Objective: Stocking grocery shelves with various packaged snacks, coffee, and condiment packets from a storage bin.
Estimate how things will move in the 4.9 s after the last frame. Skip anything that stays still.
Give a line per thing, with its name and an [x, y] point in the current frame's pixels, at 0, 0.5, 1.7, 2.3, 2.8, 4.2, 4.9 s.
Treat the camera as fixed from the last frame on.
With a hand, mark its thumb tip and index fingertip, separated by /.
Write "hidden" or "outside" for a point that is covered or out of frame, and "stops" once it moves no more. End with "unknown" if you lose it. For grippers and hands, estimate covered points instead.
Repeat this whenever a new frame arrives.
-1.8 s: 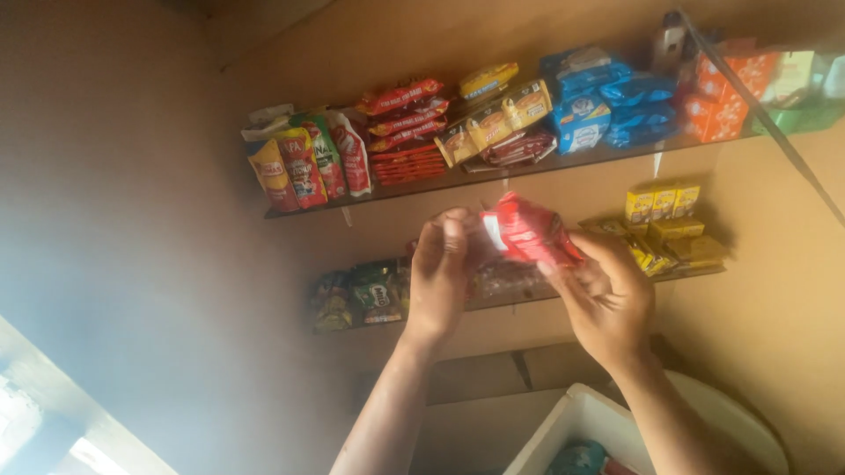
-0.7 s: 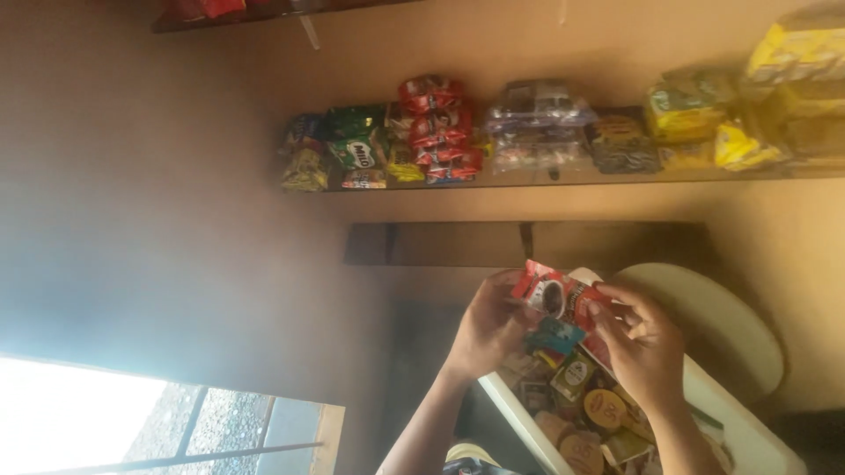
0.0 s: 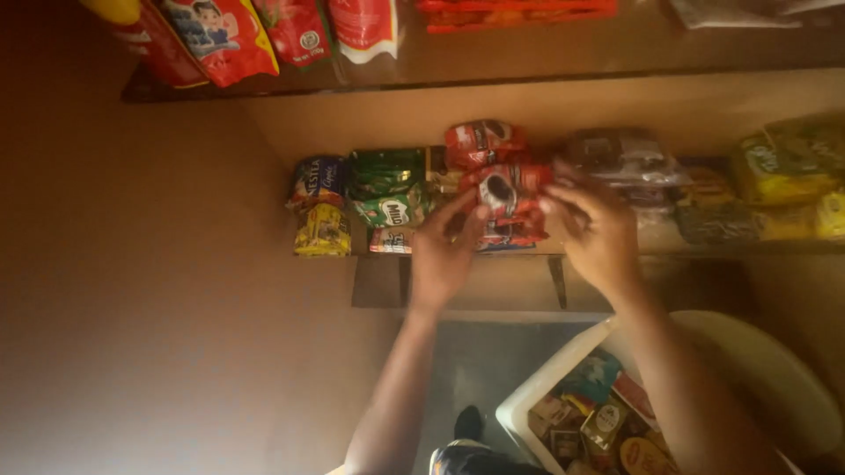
left hand: [485, 211]/[477, 190] [494, 206]/[488, 180] [504, 215]/[504, 193] [471, 214]/[482, 198] [515, 223]/[483, 160] [548, 264]/[555, 231] outside
right hand: [545, 203]/[547, 190] [522, 205]/[512, 175] [542, 260]/[547, 225] [514, 207]/[516, 184] [516, 213]/[513, 190] [556, 271]/[563, 241] outside

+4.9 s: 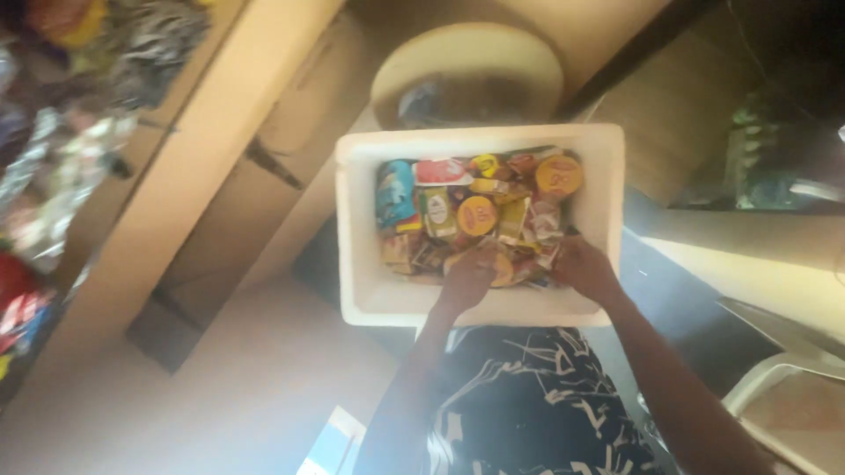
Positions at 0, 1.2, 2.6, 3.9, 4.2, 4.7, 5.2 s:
small yellow noodle cup: [462, 267] [462, 267] [472, 252] hidden hidden hidden hidden
left hand: [494, 271]/[493, 253] [508, 218]/[506, 206] [495, 262]/[487, 235] outside/[292, 443] unknown
right hand: [559, 259]/[562, 245] [517, 212]/[517, 186] [501, 232]/[501, 221] [442, 410]/[398, 345] unknown

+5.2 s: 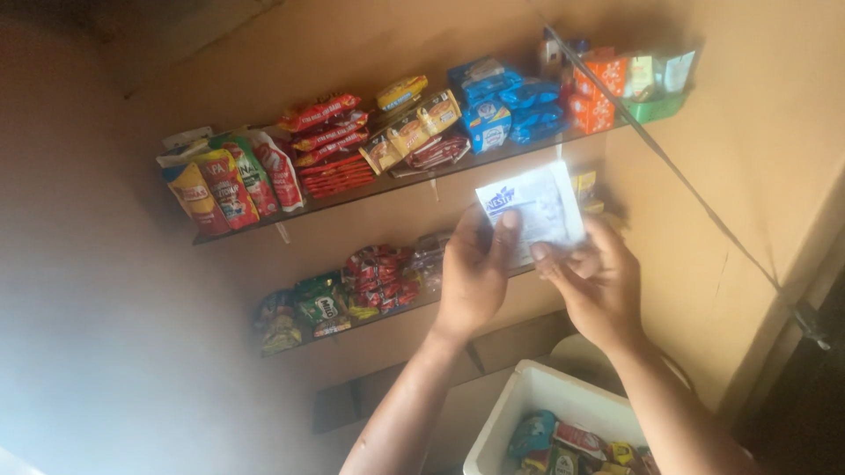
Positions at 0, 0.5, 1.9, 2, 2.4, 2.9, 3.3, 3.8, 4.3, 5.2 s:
blue Nestea lemon sachet: [531, 211] [514, 310] [400, 313] [387, 312] [354, 305] [346, 288] [323, 258] [293, 269] [300, 273] hidden
left hand: [511, 217]/[518, 204] [513, 317]/[520, 318] [386, 319]/[391, 320] [373, 317]/[374, 317] [340, 316]/[334, 306] [343, 298]/[327, 288] [314, 273]/[305, 258] [283, 283]/[277, 271] [298, 279]/[295, 274] [527, 399]/[529, 406]
right hand: [540, 256]/[552, 221] [534, 342]/[553, 287] [413, 311]/[412, 297] [403, 308]/[402, 290] [369, 310]/[365, 292] [363, 296]/[358, 279] [336, 272]/[330, 248] [303, 276]/[300, 263] [309, 278]/[308, 275] [551, 404]/[553, 401]

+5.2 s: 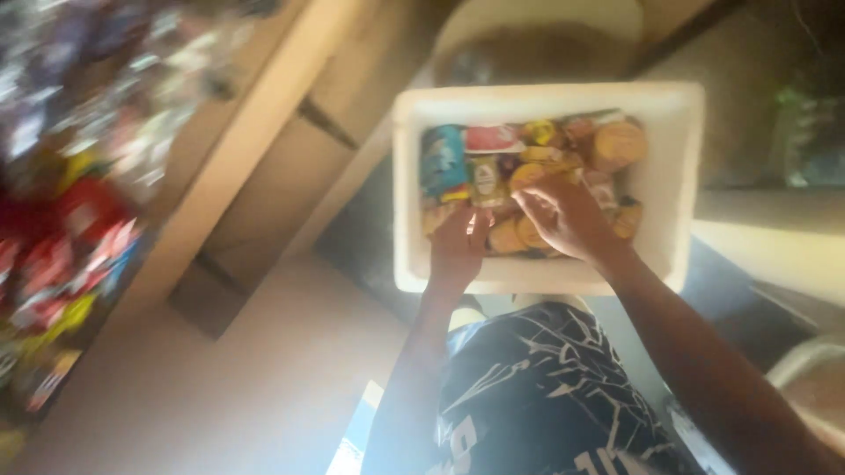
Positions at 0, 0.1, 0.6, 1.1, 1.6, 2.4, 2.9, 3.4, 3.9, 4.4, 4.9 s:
McCormick Menudo mix packet: hidden hidden hidden hidden hidden hidden hidden hidden hidden [552, 160] [522, 190]
small yellow noodle cup: [506, 236] [506, 236] [516, 215] [518, 215] [501, 168] [488, 181] stops
white, green and red condiment pouch: hidden hidden [606, 178] [606, 178] [606, 178] [613, 179] [587, 196] [565, 220] [575, 216] [568, 225] [568, 225]
left hand: [485, 215]/[487, 217] [505, 218]/[504, 211] [549, 227]/[540, 233] [548, 218]/[534, 207] [514, 200]/[484, 179] [519, 218]/[508, 204] [541, 208]/[535, 207] [541, 217]/[538, 213] [562, 198]/[557, 191] [557, 195]/[550, 187] [506, 191]/[506, 187]
right hand: [520, 202]/[519, 191] [553, 197]/[552, 192] [606, 225]/[607, 230] [610, 223]/[610, 225] [607, 210]/[609, 209] [610, 193]/[624, 175] [562, 221]/[566, 209] [602, 147]/[610, 127] [600, 132]/[610, 134] [565, 180]/[569, 174] [559, 189]/[575, 159]

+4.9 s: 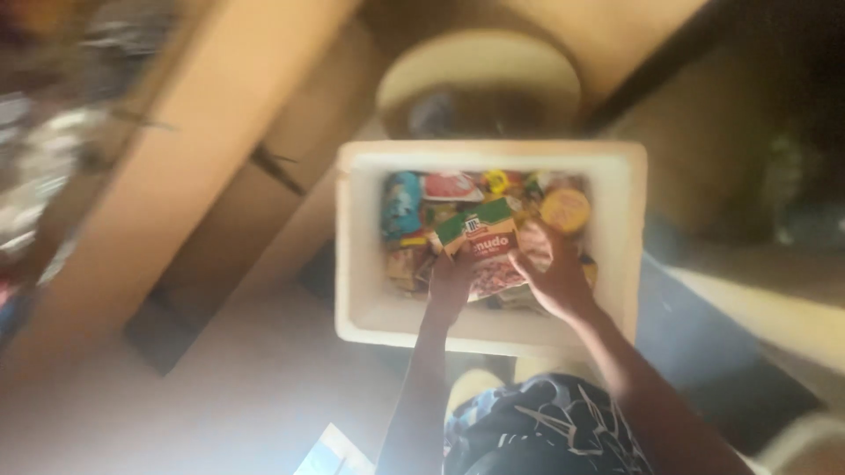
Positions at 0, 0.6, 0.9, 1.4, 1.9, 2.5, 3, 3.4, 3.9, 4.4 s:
McCormick Menudo mix packet: [482, 248] hidden hidden hidden hidden hidden outside hidden hidden hidden

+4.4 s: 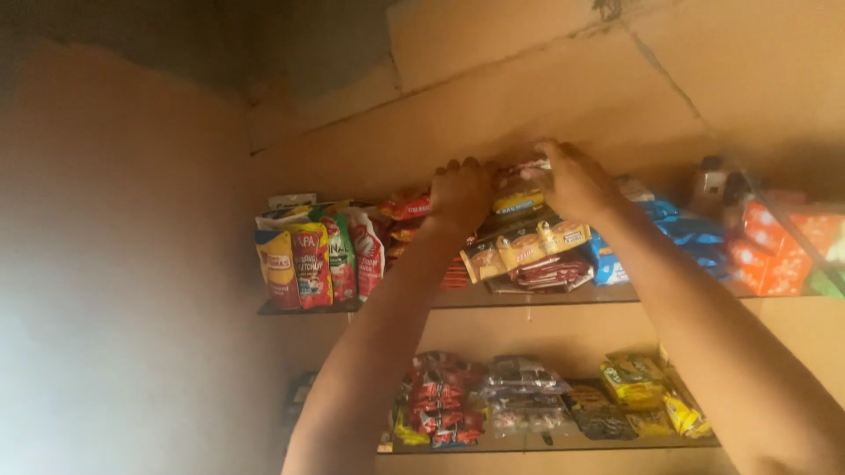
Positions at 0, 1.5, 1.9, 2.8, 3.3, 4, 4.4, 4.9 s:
McCormick Menudo mix packet: [520, 177] [509, 176] [513, 178] [497, 191] hidden hidden hidden hidden
left hand: [494, 182]/[486, 172] [514, 210]/[507, 185] [512, 208]/[508, 179] [547, 266]/[542, 217] outside outside outside outside
right hand: [527, 169]/[538, 143] [515, 188]/[526, 149] [518, 195]/[524, 150] [558, 266]/[559, 230] outside outside outside outside

